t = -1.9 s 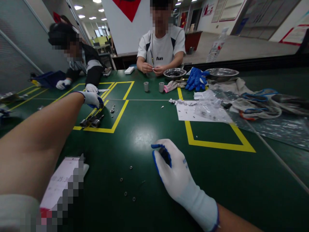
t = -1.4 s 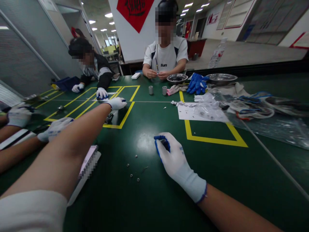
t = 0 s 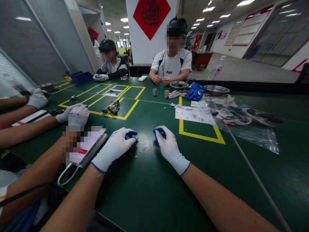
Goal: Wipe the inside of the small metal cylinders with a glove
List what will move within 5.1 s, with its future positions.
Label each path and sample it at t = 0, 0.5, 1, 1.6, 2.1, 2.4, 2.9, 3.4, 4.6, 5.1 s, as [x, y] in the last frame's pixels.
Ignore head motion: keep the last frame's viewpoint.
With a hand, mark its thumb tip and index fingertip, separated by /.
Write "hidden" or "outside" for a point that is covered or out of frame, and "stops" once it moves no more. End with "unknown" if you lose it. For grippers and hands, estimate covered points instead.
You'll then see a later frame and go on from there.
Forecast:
metal cylinder with shaft: hidden hidden hidden hidden hidden hidden hidden hidden [143, 123] [154, 134]
right hand: [156, 131]/[154, 132] [155, 131]/[153, 133] [153, 132]/[151, 135] [151, 134]/[150, 137] [153, 132]/[150, 134] [153, 133]/[151, 135] [150, 137]/[149, 137] [150, 137]/[148, 139] [150, 138]/[154, 126] [149, 136]/[152, 128]

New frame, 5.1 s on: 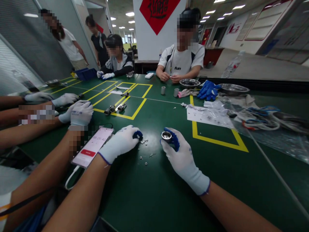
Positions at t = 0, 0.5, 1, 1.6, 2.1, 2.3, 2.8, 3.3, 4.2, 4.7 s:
metal cylinder with shaft: [167, 136] [163, 140] [164, 142] [161, 143] [159, 140] [158, 141] [160, 143] [164, 142] [166, 143] [166, 150]
left hand: [139, 137]/[142, 134] [141, 136]/[143, 134] [160, 144]/[159, 145] [162, 145]/[159, 150] [159, 143]/[158, 145] [159, 143]/[157, 144] [157, 142]/[154, 138] [149, 141]/[147, 142] [160, 141]/[162, 139] [166, 150]/[168, 152]
right hand: [162, 139]/[163, 129] [160, 144]/[157, 137] [158, 146]/[155, 141] [158, 148]/[152, 140] [156, 145]/[151, 136] [155, 146]/[151, 136] [158, 147]/[153, 138] [160, 144]/[157, 136] [161, 147]/[160, 143] [156, 152]/[157, 148]

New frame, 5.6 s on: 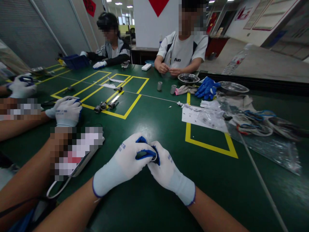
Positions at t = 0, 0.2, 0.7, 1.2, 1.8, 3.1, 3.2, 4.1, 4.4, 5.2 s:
metal cylinder with shaft: [154, 156] [155, 157] [156, 157] [157, 154] [158, 156] [158, 157] [158, 159] [155, 158] [159, 153] [154, 142]
left hand: [153, 156]/[155, 159] [154, 159]/[156, 162] [153, 157]/[152, 153] [135, 143]/[137, 144] [134, 143]/[137, 145] [154, 158]/[157, 157] [155, 160]/[158, 159] [154, 159]/[152, 155] [157, 155]/[155, 147] [155, 150]/[153, 137]
right hand: [146, 158]/[145, 154] [145, 158]/[145, 156] [146, 158]/[147, 156] [152, 155]/[151, 152] [150, 156]/[150, 153] [146, 157]/[147, 155] [146, 158]/[147, 156] [146, 160]/[146, 156] [149, 153]/[153, 140] [152, 149]/[155, 138]

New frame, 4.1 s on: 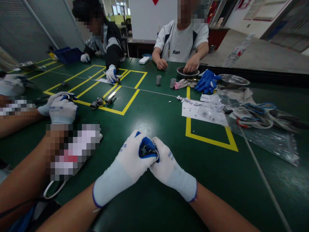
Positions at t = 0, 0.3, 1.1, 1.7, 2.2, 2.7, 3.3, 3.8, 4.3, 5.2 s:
metal cylinder with shaft: [155, 155] [159, 149] [154, 138] [158, 134] [132, 98] [131, 103] [131, 99] [129, 88] [120, 75] hidden
metal cylinder with shaft: [100, 101] [100, 101] [100, 101] [100, 101] [100, 101] [100, 101] [100, 101] [100, 101] [100, 101] [146, 111]
left hand: [154, 155]/[152, 151] [158, 151]/[154, 142] [155, 146]/[152, 133] [158, 146]/[157, 127] [134, 103]/[134, 97] [133, 107]/[128, 101] [137, 108]/[132, 103] [138, 93]/[131, 91] [129, 94]/[122, 90] [148, 115]/[146, 110]
right hand: [145, 156]/[145, 152] [148, 149]/[153, 136] [152, 145]/[154, 134] [154, 140]/[157, 130] [161, 134]/[167, 124] [161, 134]/[165, 124] [162, 134]/[163, 127] [163, 135]/[163, 128] [161, 134]/[161, 127] [158, 137]/[163, 123]

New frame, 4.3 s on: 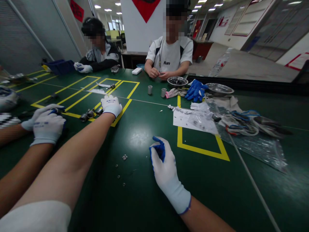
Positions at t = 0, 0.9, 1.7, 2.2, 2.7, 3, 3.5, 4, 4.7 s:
metal cylinder with shaft: [90, 113] [135, 123] [152, 159] [151, 160] [151, 159] [150, 159] [150, 163] [147, 170] [145, 169]
left hand: [122, 104]/[115, 100] [138, 128]/[136, 122] [125, 158]/[128, 151] [128, 157]/[130, 154] [136, 150]/[137, 146] [141, 160]/[144, 154] [144, 163]/[146, 161] [146, 172]/[149, 174] [143, 168]/[143, 176]
right hand: [152, 147]/[152, 139] [148, 150]/[154, 136] [147, 158]/[145, 156] [146, 160]/[144, 159] [147, 158]/[145, 156] [143, 158]/[142, 157] [141, 162]/[142, 161] [137, 167]/[138, 167] [136, 170]/[134, 163]

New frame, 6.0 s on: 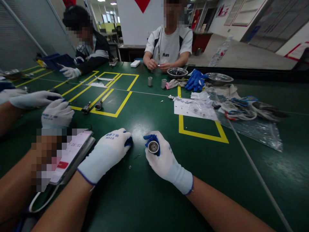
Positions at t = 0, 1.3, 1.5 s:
left hand: [130, 144]/[131, 144] [137, 141]/[137, 142] [141, 141]/[142, 136]

